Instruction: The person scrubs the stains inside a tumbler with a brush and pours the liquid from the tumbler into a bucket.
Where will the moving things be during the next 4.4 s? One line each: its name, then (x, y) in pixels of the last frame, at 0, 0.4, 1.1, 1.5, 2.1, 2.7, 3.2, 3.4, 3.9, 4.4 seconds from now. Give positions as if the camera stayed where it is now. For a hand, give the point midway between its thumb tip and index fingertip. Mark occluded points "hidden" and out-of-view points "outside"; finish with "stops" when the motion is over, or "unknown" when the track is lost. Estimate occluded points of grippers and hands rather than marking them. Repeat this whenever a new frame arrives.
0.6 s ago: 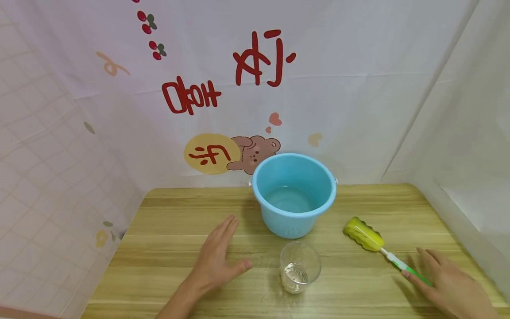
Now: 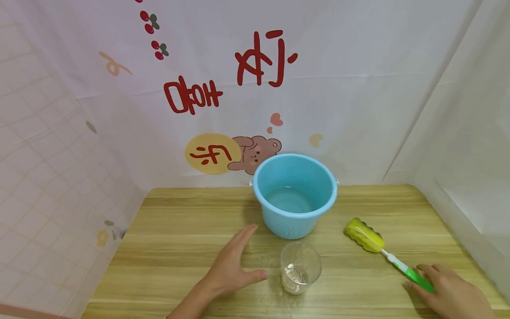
yellow sponge brush with green and white handle: (397, 261) (397, 261) (397, 261) (399, 258) (400, 257) (401, 254) (409, 249) (413, 247) (418, 242) (418, 239)
left hand: (264, 249) (273, 253) (290, 261) (300, 268) (305, 271) stops
right hand: (414, 280) (416, 284) (416, 285) (420, 276) (421, 275) (425, 274) (431, 267) (435, 265) (439, 259) (441, 256)

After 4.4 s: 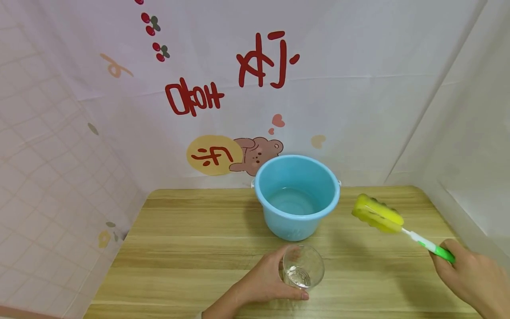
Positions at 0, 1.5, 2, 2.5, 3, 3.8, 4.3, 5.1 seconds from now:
yellow sponge brush with green and white handle: (421, 240) (390, 241) (380, 247) (373, 248) (362, 247) (345, 239) (333, 240) (318, 245)
right hand: (444, 258) (419, 252) (403, 248) (398, 247) (387, 243) (374, 230) (356, 225) (340, 226)

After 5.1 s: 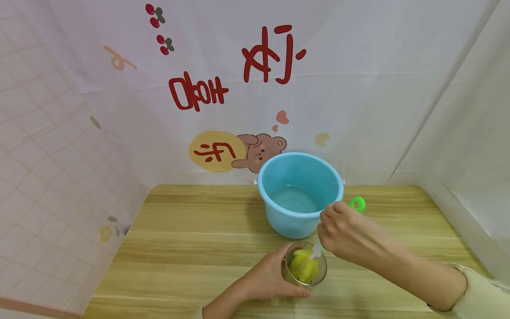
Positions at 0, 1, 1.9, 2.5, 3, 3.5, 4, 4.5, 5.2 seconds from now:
yellow sponge brush with green and white handle: (322, 243) (315, 246) (313, 250) (311, 242) (319, 242) (324, 245) (317, 247) (313, 242) (322, 243)
right hand: (344, 225) (332, 230) (334, 234) (326, 230) (340, 222) (348, 223) (343, 226) (338, 220) (350, 214)

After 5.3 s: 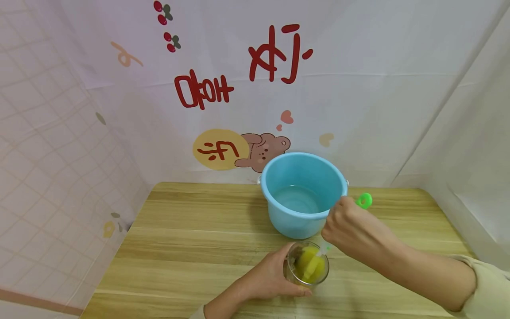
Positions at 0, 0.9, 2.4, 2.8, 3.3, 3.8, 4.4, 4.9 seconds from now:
yellow sponge brush with green and white handle: (328, 245) (321, 251) (331, 241) (330, 247) (323, 242) (330, 235) (339, 237) (339, 244)
right hand: (356, 216) (353, 234) (362, 215) (362, 221) (355, 214) (364, 203) (375, 208) (374, 215)

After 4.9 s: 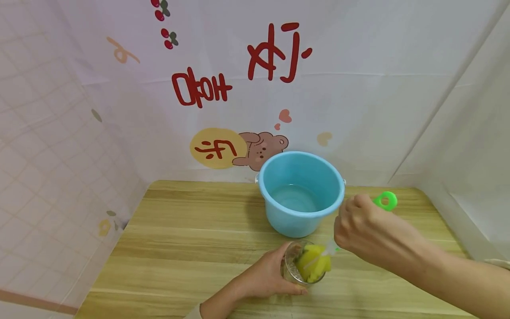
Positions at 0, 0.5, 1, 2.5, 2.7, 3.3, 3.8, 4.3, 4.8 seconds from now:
yellow sponge brush with green and white handle: (336, 245) (333, 246) (329, 237) (346, 239) (344, 241) (333, 238) (332, 225) (344, 221) (352, 226)
right hand: (372, 216) (369, 220) (363, 208) (383, 218) (381, 221) (361, 213) (362, 199) (377, 199) (387, 205)

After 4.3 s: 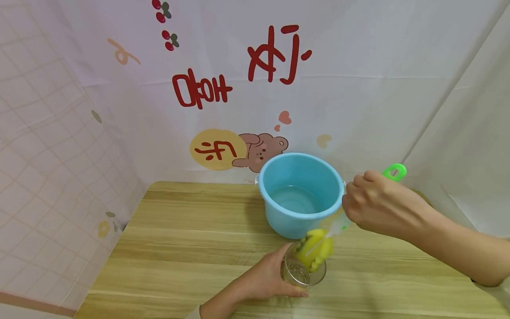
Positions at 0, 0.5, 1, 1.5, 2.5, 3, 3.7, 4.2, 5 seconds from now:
yellow sponge brush with green and white handle: (343, 222) (352, 227) (349, 237) (339, 235) (352, 222) (369, 227) (384, 243) (386, 251) (388, 256)
right hand: (376, 199) (387, 205) (385, 212) (373, 210) (388, 204) (408, 217) (418, 243) (420, 253) (418, 261)

